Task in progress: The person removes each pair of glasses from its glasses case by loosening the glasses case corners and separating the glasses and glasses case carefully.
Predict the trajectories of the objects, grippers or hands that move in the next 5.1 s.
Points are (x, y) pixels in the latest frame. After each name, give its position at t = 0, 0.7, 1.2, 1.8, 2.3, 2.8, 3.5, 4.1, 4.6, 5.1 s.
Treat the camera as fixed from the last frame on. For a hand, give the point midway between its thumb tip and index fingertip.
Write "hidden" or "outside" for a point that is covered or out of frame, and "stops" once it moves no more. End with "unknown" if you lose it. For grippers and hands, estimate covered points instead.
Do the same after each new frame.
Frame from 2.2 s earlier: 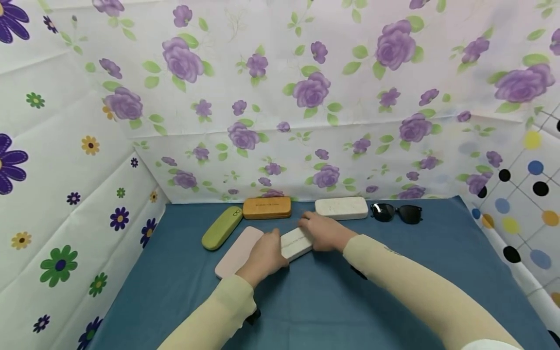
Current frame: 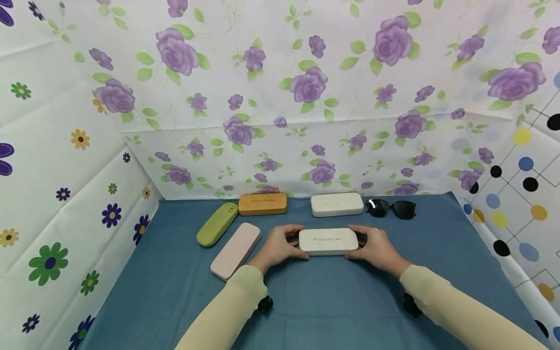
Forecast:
left hand: (302, 239) (302, 238) (302, 235) (302, 233) (302, 232) (301, 232) (301, 231) (301, 230) (301, 224) (301, 222)

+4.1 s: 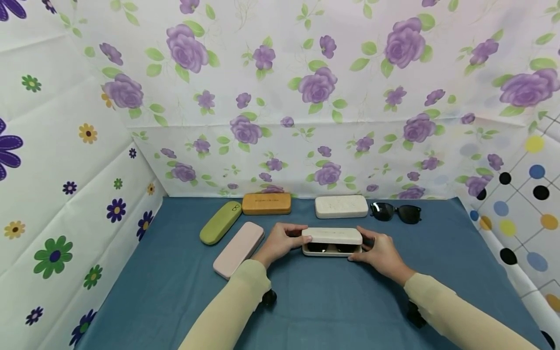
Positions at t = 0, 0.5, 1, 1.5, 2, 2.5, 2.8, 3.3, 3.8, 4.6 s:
left hand: (305, 231) (305, 226) (305, 224) (303, 231) (303, 238) stops
right hand: (347, 239) (347, 239) (347, 240) (347, 240) (350, 239) (340, 242) (334, 239) stops

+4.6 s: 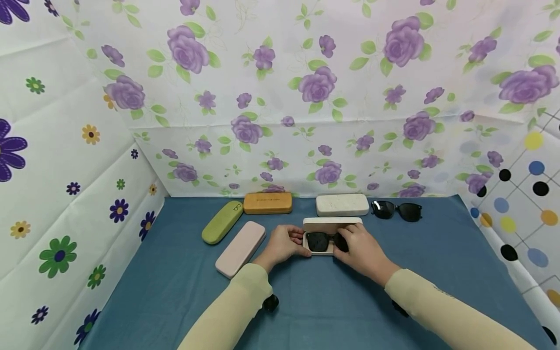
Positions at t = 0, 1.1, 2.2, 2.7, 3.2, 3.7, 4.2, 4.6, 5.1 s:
black sunglasses: (332, 241) (332, 243) (336, 237) (355, 219) (397, 211) (414, 224) (403, 226) stops
right hand: (331, 237) (336, 243) (342, 239) (362, 223) (400, 212) (417, 224) (407, 225) stops

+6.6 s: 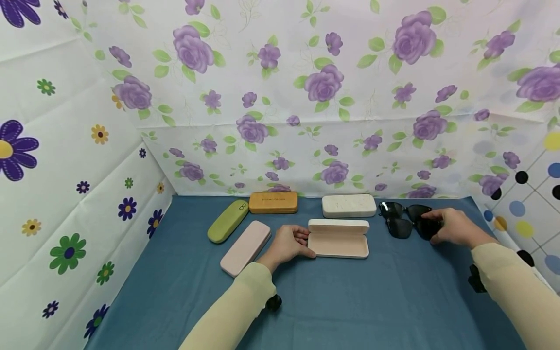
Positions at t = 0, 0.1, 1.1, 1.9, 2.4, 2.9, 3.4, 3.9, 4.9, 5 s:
left hand: (309, 243) (309, 243) (309, 243) (310, 239) (307, 215) (312, 218) (312, 218) (312, 219) (311, 224) (311, 225)
right hand: (417, 227) (417, 227) (366, 215) (357, 221) (356, 218) (354, 219) (355, 220) (355, 222) stops

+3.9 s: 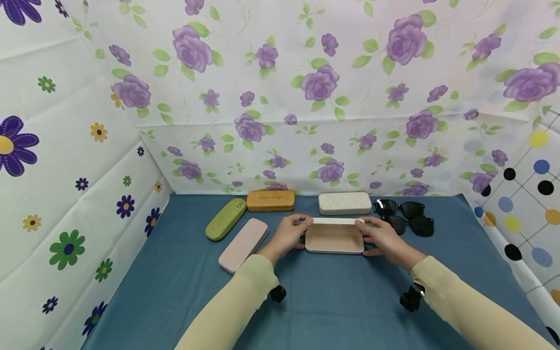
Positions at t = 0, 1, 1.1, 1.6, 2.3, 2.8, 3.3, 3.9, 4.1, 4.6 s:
left hand: (309, 217) (308, 221) (308, 222) (307, 224) (307, 225) (308, 227) (308, 229) (308, 232) stops
right hand: (351, 218) (351, 221) (351, 222) (351, 224) (350, 226) (351, 228) (351, 230) (351, 233) stops

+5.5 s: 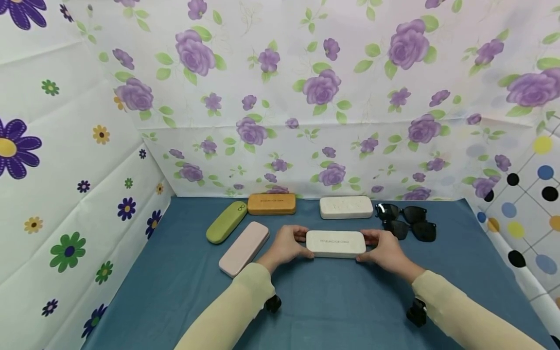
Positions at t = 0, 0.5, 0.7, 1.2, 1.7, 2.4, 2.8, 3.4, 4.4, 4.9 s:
white glasses case with lettering: (336, 244) (348, 233) (351, 230) stops
left hand: (309, 240) (322, 230) (324, 227) (325, 225) (324, 226) (318, 223) (301, 218) (252, 229) (241, 255) (241, 257)
right hand: (353, 242) (365, 230) (367, 227) (367, 225) (367, 224) (367, 221) (360, 226) (340, 239) (262, 232) (255, 236)

